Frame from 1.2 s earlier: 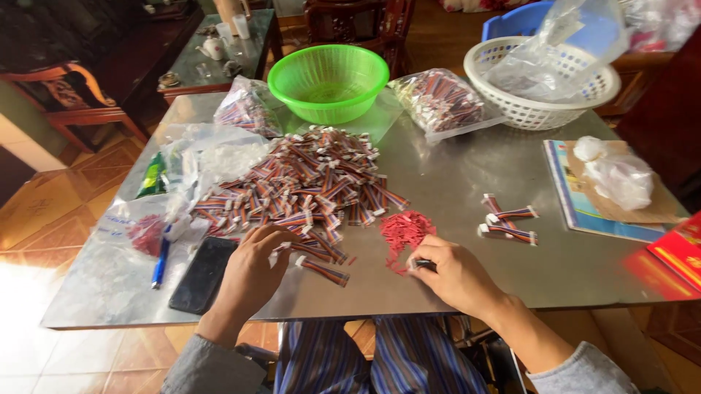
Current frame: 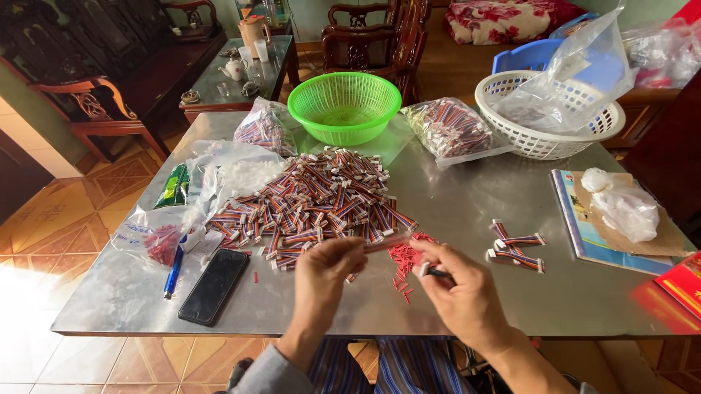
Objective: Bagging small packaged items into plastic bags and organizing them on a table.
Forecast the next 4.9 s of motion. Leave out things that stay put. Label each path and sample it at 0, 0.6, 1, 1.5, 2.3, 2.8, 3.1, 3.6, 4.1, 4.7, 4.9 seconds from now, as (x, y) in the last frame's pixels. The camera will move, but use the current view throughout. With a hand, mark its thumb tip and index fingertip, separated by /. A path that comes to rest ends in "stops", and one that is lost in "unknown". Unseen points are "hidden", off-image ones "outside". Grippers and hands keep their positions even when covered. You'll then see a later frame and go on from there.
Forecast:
small black hand tool: (437, 273) (408, 285) (410, 277) (412, 268) (463, 266) (471, 254) (469, 257) (464, 257) (421, 281) (417, 269) (418, 279)
multicolored ribbon cable with white connectors: (383, 244) (390, 280) (394, 275) (399, 273) (514, 260) stops
multicolored ribbon cable with white connectors: hidden hidden hidden hidden hidden hidden (340, 225) (390, 251) (399, 270) (401, 274) (404, 276)
left hand: (363, 253)/(364, 241) (385, 271)/(390, 262) (388, 274)/(389, 266) (388, 271)/(389, 265) (319, 254)/(325, 248) (319, 231)/(330, 230) (324, 226)/(331, 213) (370, 262)/(369, 254) (388, 271)/(390, 260) (390, 273)/(393, 266) (393, 275)/(396, 267)
right hand: (415, 273)/(412, 244) (397, 285)/(383, 256) (405, 275)/(415, 288) (395, 289)/(401, 259) (449, 275)/(448, 267) (458, 258)/(455, 257) (457, 265)/(455, 259) (458, 261)/(454, 258) (416, 282)/(403, 259) (405, 285)/(403, 276) (413, 279)/(421, 289)

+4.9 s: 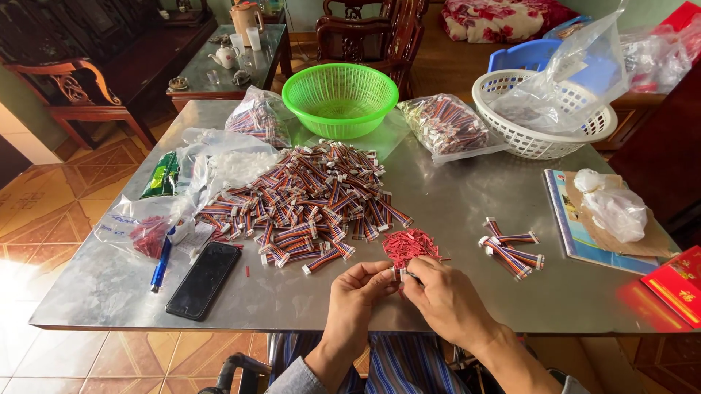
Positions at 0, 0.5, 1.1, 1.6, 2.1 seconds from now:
small black hand tool: (415, 277) (409, 274) (481, 257) (459, 256) (466, 258)
multicolored ribbon cable with white connectors: (401, 274) (396, 275) (465, 267) (528, 259) (528, 259)
left hand: (390, 272)/(393, 265) (391, 273)/(392, 267) (308, 267)/(307, 264) (317, 238)/(328, 230) (334, 252)/(334, 249)
right hand: (410, 277)/(419, 287) (402, 276)/(411, 284) (468, 265)/(464, 259) (457, 260)/(456, 259) (462, 262)/(452, 257)

